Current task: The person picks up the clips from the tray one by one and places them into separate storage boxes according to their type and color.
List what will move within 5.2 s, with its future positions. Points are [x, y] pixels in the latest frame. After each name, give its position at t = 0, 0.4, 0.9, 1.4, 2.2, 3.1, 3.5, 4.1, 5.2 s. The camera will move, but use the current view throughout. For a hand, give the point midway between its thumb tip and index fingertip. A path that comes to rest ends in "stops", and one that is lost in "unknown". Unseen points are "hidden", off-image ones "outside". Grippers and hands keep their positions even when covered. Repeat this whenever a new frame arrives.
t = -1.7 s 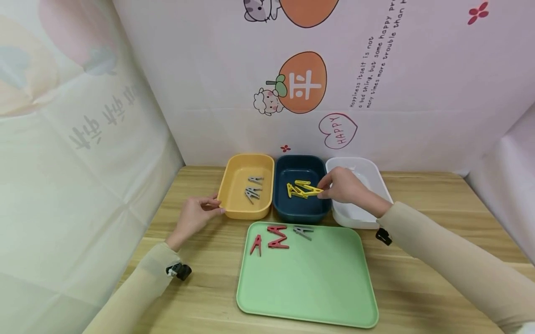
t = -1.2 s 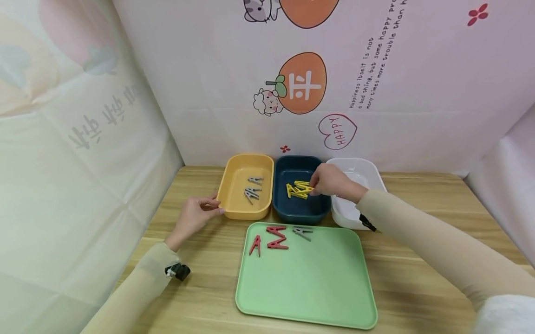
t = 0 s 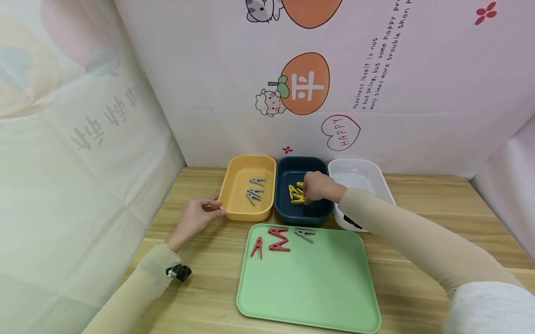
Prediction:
gray clothespin: [304, 235] [304, 235] [304, 235] [304, 235] [304, 235] [304, 235] [304, 235] [309, 244] [321, 254]
right hand: [309, 201] [311, 196] [323, 216] [338, 245] [339, 262] [327, 250] [317, 247] [323, 250] [333, 258]

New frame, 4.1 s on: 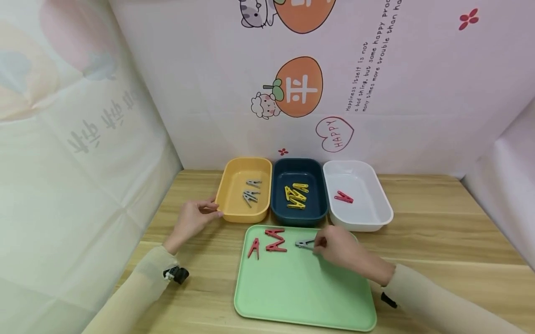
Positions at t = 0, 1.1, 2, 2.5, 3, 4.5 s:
gray clothespin: [305, 244] [317, 253] [327, 256] [328, 256] [330, 253] [315, 207]
right hand: [319, 250] [329, 257] [339, 261] [341, 261] [342, 256] [329, 210]

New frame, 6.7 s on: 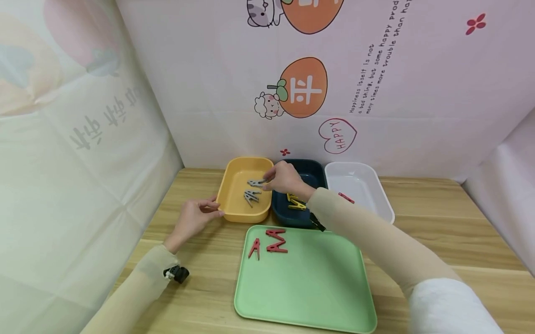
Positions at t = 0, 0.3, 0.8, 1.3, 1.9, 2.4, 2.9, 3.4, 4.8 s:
right hand: [268, 184] [266, 184] [262, 184] [264, 178] [281, 196] [307, 231] [331, 254] [329, 261] [289, 255]

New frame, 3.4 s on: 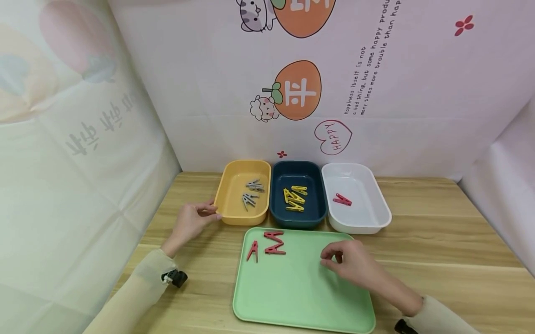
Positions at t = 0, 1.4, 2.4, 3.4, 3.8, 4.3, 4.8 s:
red clothespin: [273, 250] [274, 249] [283, 253] [303, 259] [308, 260] [314, 263] [320, 259]
right hand: [326, 262] [286, 257] [294, 260] [313, 264] [320, 267] [326, 269] [333, 264]

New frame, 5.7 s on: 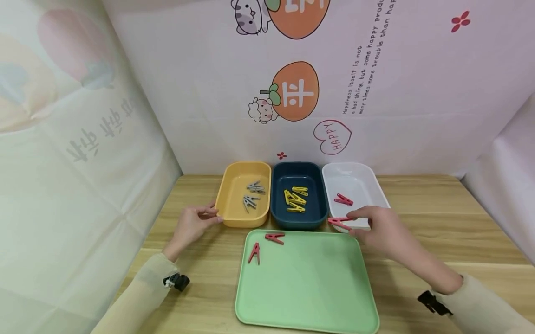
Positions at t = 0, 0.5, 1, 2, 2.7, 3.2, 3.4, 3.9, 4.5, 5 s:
red clothespin: [339, 222] [351, 201] [352, 192] [349, 191] [347, 196] stops
right hand: [353, 225] [365, 205] [365, 196] [360, 194] [352, 207] [344, 228] [342, 237] [337, 259] [324, 270] [304, 253]

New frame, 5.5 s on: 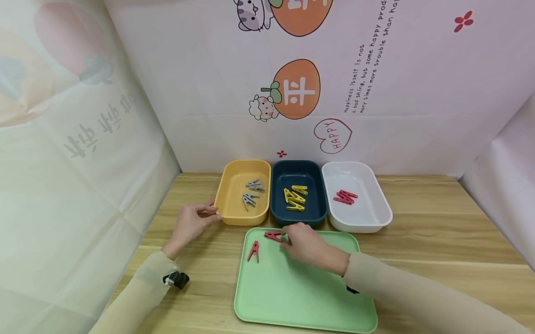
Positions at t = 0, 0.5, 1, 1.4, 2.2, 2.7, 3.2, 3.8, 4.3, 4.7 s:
red clothespin: [273, 236] [275, 242] [281, 248] [283, 250] [308, 261] [314, 263] [318, 264] [322, 266] [325, 263] [331, 256]
right hand: [284, 244] [286, 251] [290, 251] [293, 258] [319, 265] [327, 268] [330, 267] [335, 269] [337, 265] [341, 258]

